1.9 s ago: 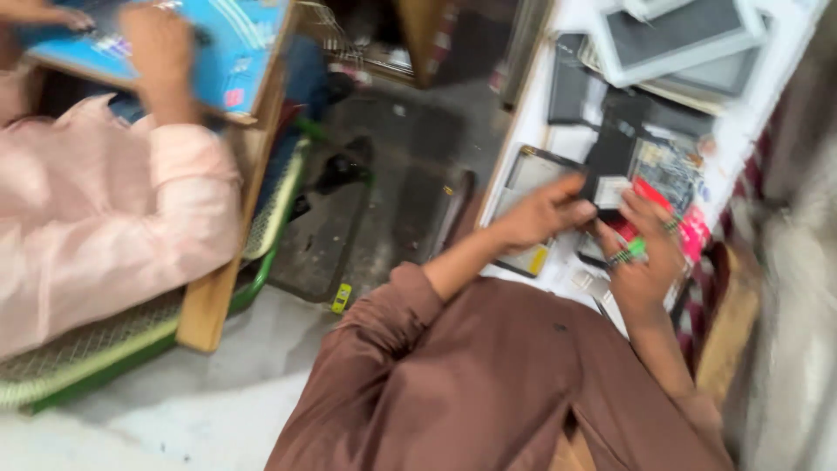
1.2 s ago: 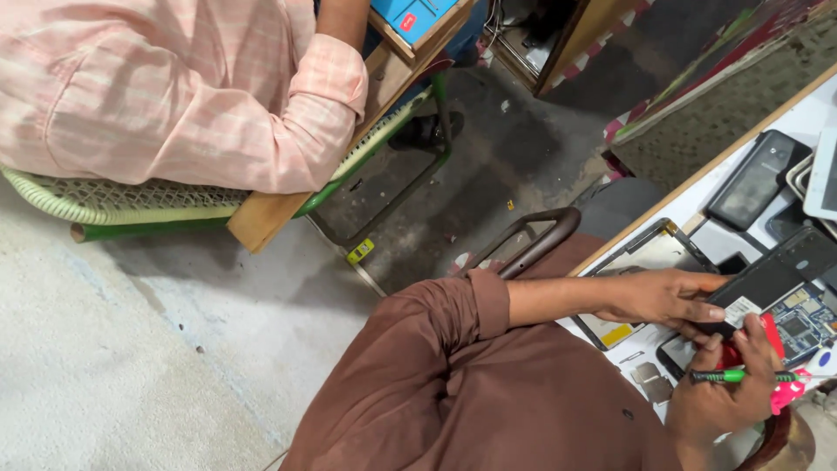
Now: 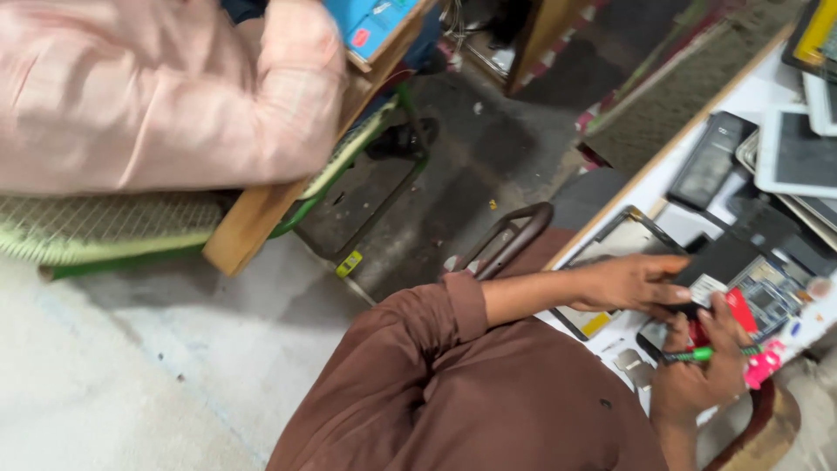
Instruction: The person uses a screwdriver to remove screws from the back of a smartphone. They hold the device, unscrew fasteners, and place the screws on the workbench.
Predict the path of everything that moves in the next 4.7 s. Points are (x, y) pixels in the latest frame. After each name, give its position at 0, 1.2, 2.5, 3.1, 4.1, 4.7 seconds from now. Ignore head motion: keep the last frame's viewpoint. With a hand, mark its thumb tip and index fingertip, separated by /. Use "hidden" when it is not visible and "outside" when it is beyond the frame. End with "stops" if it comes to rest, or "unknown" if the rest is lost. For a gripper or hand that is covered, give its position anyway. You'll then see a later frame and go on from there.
black smartphone with white label: (726, 258) (756, 254) (768, 252) (767, 258) stops
green and black screwdriver: (702, 353) (725, 354) (764, 357) (768, 354) (760, 349) (805, 377)
left hand: (685, 293)/(712, 274) (701, 289)/(729, 276) (719, 273)/(741, 262) (724, 275)/(744, 266) (722, 280)/(740, 253) (727, 271)/(749, 263)
right hand: (683, 317)/(699, 313) (702, 316)/(728, 313) (723, 314)/(772, 323) (731, 314)/(780, 320) (718, 309)/(756, 314) (791, 343)/(807, 333)

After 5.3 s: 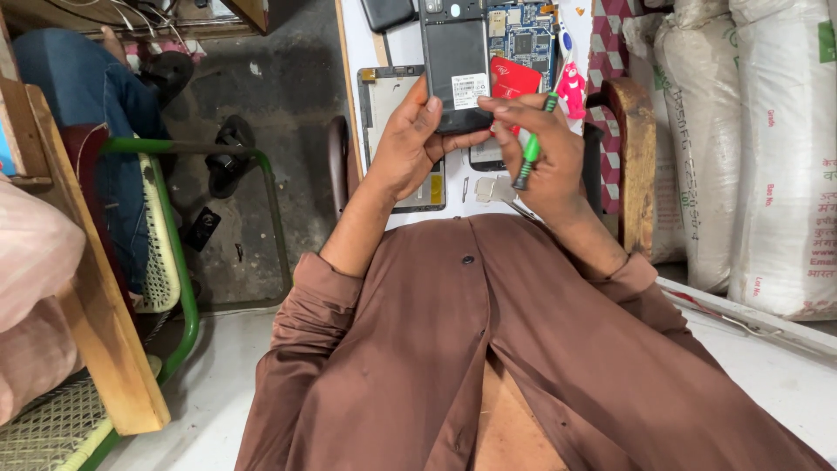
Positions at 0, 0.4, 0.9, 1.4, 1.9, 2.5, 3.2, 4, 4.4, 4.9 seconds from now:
green and black screwdriver: (535, 141) (547, 132) (565, 147) (541, 175) (541, 168) (568, 132) (566, 93) (546, 99) (545, 98) (540, 105)
left hand: (433, 96)/(461, 69) (437, 100)/(463, 76) (450, 109)/(459, 77) (450, 117)/(456, 78) stops
right hand: (497, 127)/(500, 111) (515, 113)/(521, 88) (585, 152)/(544, 118) (520, 149)/(507, 141) (517, 136)/(505, 139) (532, 120)/(540, 99) (533, 107)/(628, 56) (513, 108)/(595, 64) (513, 108)/(593, 65) (510, 112)/(587, 70)

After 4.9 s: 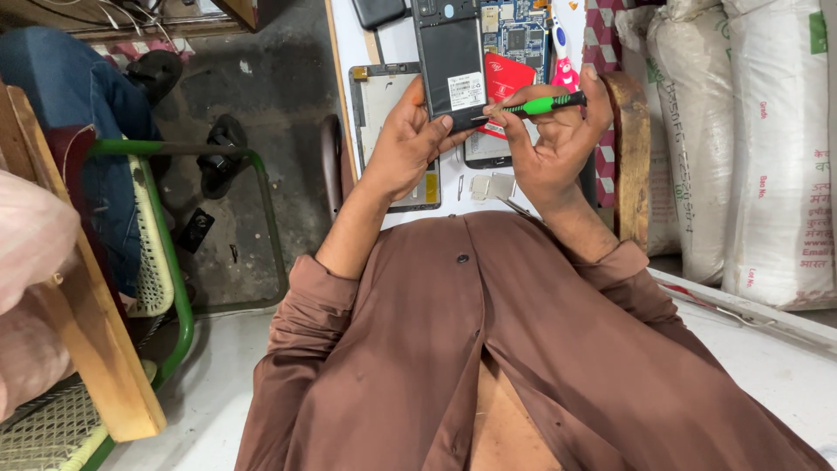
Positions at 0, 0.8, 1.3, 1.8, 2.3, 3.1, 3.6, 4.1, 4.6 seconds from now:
green and black screwdriver: (535, 106) (536, 111) (514, 112) (522, 105) (556, 105) (527, 128) (523, 129) (534, 122) (531, 121)
right hand: (505, 113)/(582, 71) (503, 114)/(581, 80) (496, 119)/(542, 82) (513, 117)/(561, 72) (545, 109)/(605, 75) (518, 134)/(559, 101) (509, 135)/(547, 110) (522, 128)/(568, 98) (516, 127)/(567, 93)

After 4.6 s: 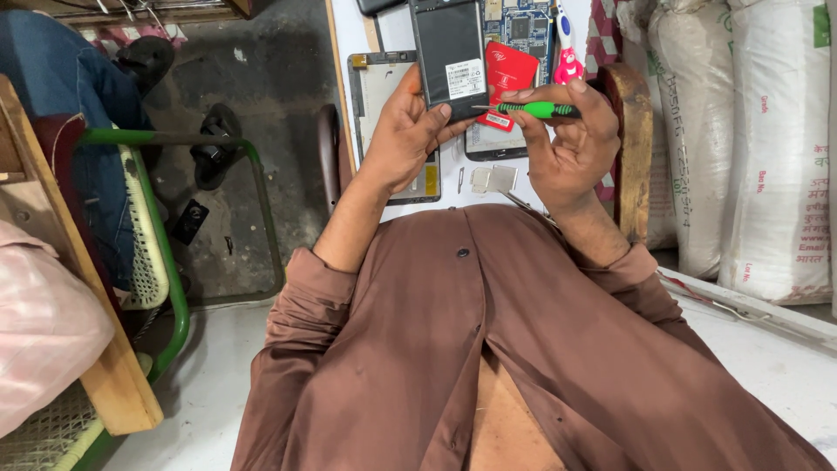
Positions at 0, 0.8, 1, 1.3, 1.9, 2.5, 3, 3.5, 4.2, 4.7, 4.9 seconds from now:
green and black screwdriver: (535, 110) (510, 100) (509, 104) (512, 105) (546, 109) (511, 120) (506, 118) (564, 92) (547, 103) (508, 99) (503, 91)
left hand: (448, 105)/(449, 58) (450, 106)/(451, 59) (451, 107)/(452, 60) (449, 106)/(450, 60) (445, 103)/(448, 59) (448, 104)/(452, 61) (446, 104)/(451, 61) (443, 102)/(446, 56) (428, 88)/(450, 54) stops
right hand: (519, 116)/(573, 80) (498, 103)/(522, 64) (490, 118)/(522, 77) (501, 115)/(529, 79) (540, 117)/(593, 72) (506, 123)/(541, 95) (491, 124)/(526, 95) (550, 98)/(622, 48) (566, 93)/(546, 74) (489, 113)/(484, 90) (473, 122)/(474, 96)

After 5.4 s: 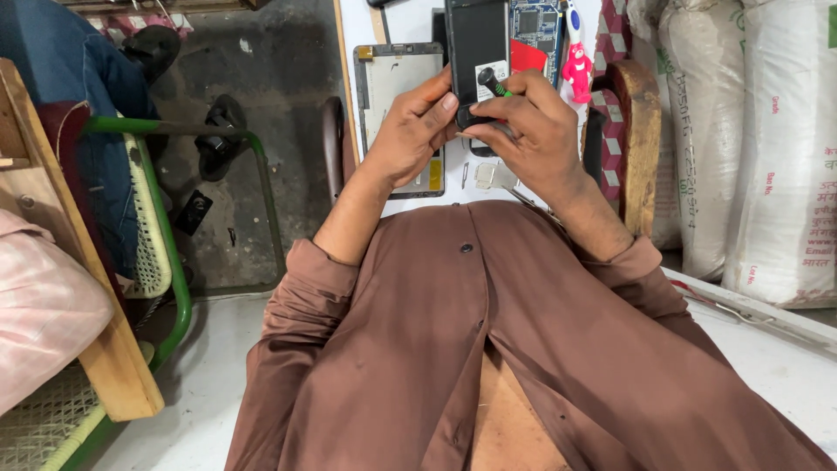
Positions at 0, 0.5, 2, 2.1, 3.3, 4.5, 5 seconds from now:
black smartphone with white label: (479, 52) (484, 60) (461, 64) (460, 64) (450, 55) (438, 84) (435, 71)
green and black screwdriver: (498, 89) (492, 99) (503, 109) (503, 109) (506, 133) (485, 137) (479, 131)
left hand: (451, 96)/(473, 63) (454, 109)/(470, 57) (467, 114)/(449, 43) (467, 113)/(449, 42) (464, 124)/(456, 53) (452, 143)/(434, 66) (451, 131)/(435, 63)
right hand: (466, 134)/(481, 105) (463, 146)/(479, 128) (479, 144)/(474, 114) (479, 143)/(474, 113) (491, 156)/(479, 135) (461, 162)/(457, 141) (456, 160)/(458, 130)

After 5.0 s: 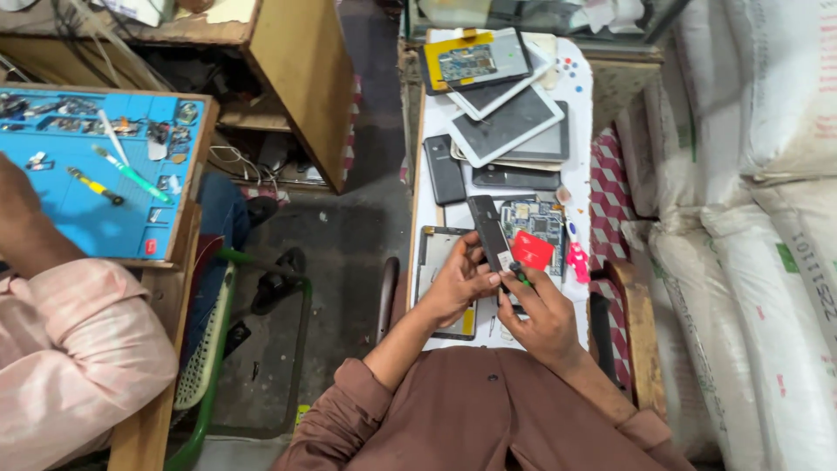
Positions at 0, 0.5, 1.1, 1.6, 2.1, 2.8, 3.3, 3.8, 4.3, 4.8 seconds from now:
green and black screwdriver: (521, 276) (529, 272) (567, 255) (573, 257) (583, 284) (601, 271) (575, 259) (561, 252) (554, 262) (545, 268)
left hand: (498, 275)/(489, 232) (503, 279)/(492, 235) (483, 244)/(498, 222) (473, 237)/(502, 221) (467, 235)/(504, 225) (463, 237)/(499, 229) (466, 238)/(498, 232) (476, 255)/(500, 241) (501, 283)/(499, 256) (494, 279)/(498, 257)
right hand: (502, 295)/(506, 273) (512, 290)/(515, 270) (563, 260)/(570, 235) (549, 273)/(588, 234) (542, 281)/(561, 279) (573, 271)/(590, 257) (550, 266)/(542, 247) (524, 264)/(520, 256) (516, 278)/(516, 263) (509, 282)/(506, 266)

